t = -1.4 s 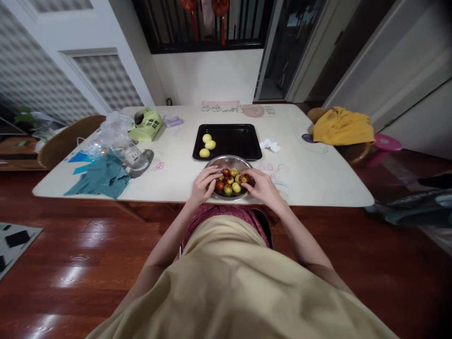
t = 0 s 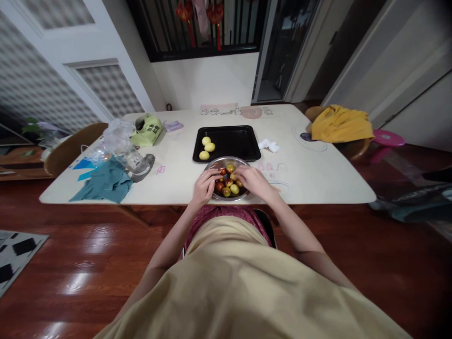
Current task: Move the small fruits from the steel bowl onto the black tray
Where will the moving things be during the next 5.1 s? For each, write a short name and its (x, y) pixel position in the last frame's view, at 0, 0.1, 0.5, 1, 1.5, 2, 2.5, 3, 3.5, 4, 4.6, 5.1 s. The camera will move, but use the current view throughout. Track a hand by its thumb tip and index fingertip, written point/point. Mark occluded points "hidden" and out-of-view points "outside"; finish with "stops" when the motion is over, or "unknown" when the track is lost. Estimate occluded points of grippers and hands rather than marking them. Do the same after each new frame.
large yellow fruit: (204, 155) (204, 155) (204, 155) (204, 155) (204, 155) (204, 154) (200, 153) (225, 172) stops
left hand: (214, 181)/(224, 178) (214, 181)/(224, 178) (214, 181)/(223, 178) (213, 180)/(223, 176) (200, 159)/(202, 155) (206, 157)/(203, 152) (202, 156)/(198, 150) (226, 178)/(226, 168) (227, 179)/(230, 168) (229, 179)/(228, 167) (210, 150)/(212, 144) (209, 151)/(213, 145)
right hand: (237, 176)/(230, 177) (233, 174)/(222, 171) (235, 174)/(220, 170) (247, 172)/(235, 168) (250, 174)/(239, 172) stops

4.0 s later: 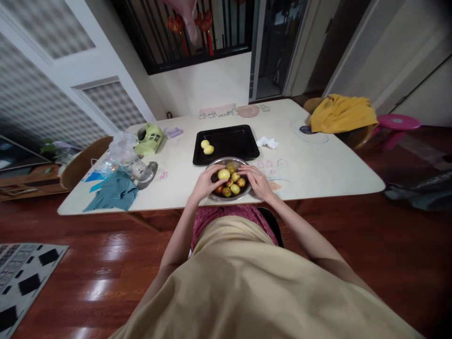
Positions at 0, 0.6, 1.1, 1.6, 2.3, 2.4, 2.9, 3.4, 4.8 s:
large yellow fruit: (208, 150) (210, 149) (210, 150) (211, 150) (238, 175) stops
large yellow fruit: (205, 144) (205, 144) (205, 144) (205, 144) (205, 144) (205, 144) (205, 144) (206, 144) (216, 171)
left hand: (228, 180)/(227, 168) (210, 153)/(211, 147) (209, 155)/(212, 148) (212, 156)/(211, 147) (236, 183)/(244, 172) (236, 182)/(244, 169) (239, 179)/(238, 169) (209, 150)/(209, 141) (220, 176)/(219, 167)

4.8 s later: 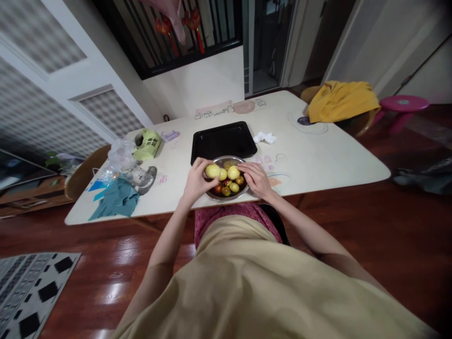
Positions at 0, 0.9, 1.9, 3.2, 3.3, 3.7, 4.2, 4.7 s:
steel bowl: (226, 178) (226, 178) (226, 178) (226, 178) (226, 178) (227, 178) (224, 175) (220, 143)
large yellow fruit: (222, 174) (222, 174) (222, 174) (222, 174) (222, 174) (222, 174) (217, 170) (212, 142)
large yellow fruit: (233, 172) (233, 172) (233, 172) (233, 172) (233, 172) (233, 172) (230, 168) (221, 142)
large yellow fruit: (213, 171) (224, 182) (224, 183) (224, 183) (224, 183) (224, 183) (222, 179) (213, 153)
left hand: (217, 176)/(216, 167) (233, 186)/(223, 176) (197, 175)/(203, 172) (205, 178)/(214, 174) (205, 178)/(214, 174) (206, 178)/(214, 174) (211, 179)/(213, 168) (221, 154)/(211, 139)
right hand: (244, 174)/(234, 169) (245, 174)/(236, 169) (247, 173)/(237, 168) (248, 172)/(240, 167) (249, 170)/(242, 165) (243, 175)/(244, 172) (241, 172)/(243, 174) (234, 137)/(232, 141)

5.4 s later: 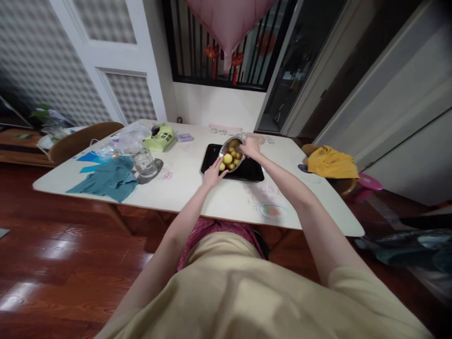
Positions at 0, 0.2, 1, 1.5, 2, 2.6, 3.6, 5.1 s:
steel bowl: (232, 153) (236, 153) (252, 155) (253, 173) (235, 197) stops
small yellow-brown fruit: hidden hidden (243, 169) (243, 169) (243, 169) (244, 168) (238, 200) (240, 194)
left hand: (227, 171)/(223, 156) (225, 171)/(222, 156) (225, 170)/(222, 159) (219, 164)/(219, 157) (212, 161)/(215, 158) (214, 185)/(223, 180) (218, 189)/(225, 191) (219, 190)/(226, 192)
right hand: (241, 147)/(240, 148) (244, 144)/(243, 142) (260, 146)/(257, 143) (269, 167)/(263, 165) (244, 188)/(245, 190) (241, 172)/(239, 167) (238, 204)/(232, 197) (246, 196)/(242, 197)

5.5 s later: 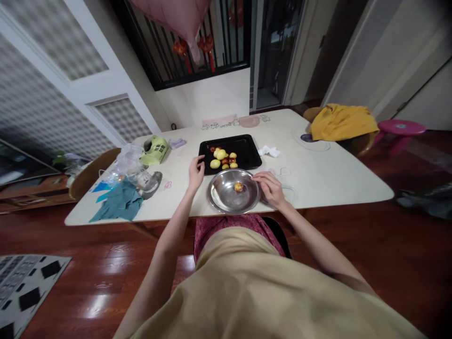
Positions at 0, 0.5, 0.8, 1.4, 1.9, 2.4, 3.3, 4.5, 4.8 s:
small red fruit: (213, 149) (212, 149) (207, 147) (225, 183) (227, 188) stops
left hand: (203, 161)/(205, 157) (214, 152)/(217, 150) (210, 149)/(212, 146) (225, 187)/(230, 184) (228, 190)/(232, 184) (228, 192)/(232, 184) (222, 169)/(228, 168) (222, 164)/(224, 157) (227, 175)/(226, 167)
right hand: (261, 182)/(250, 181) (261, 186)/(249, 184) (260, 186)/(250, 186) (259, 186)/(250, 188) stops

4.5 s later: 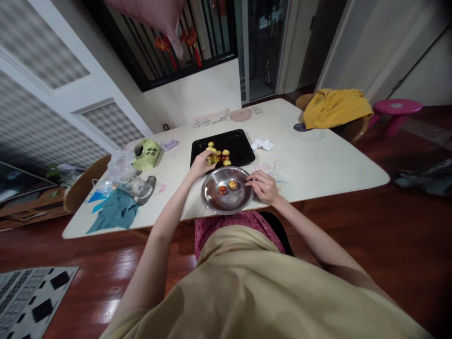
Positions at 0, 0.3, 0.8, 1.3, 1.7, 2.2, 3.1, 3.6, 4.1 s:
small yellow-green fruit: (214, 159) (218, 170) (233, 189) (238, 192) stops
left hand: (215, 163)/(216, 156) (219, 175)/(218, 167) (236, 194)/(237, 187) (237, 196)/(241, 191) (236, 197)/(241, 190) (233, 197)/(241, 191) (235, 198)/(241, 190) (226, 168)/(230, 164) (213, 142)/(214, 140)

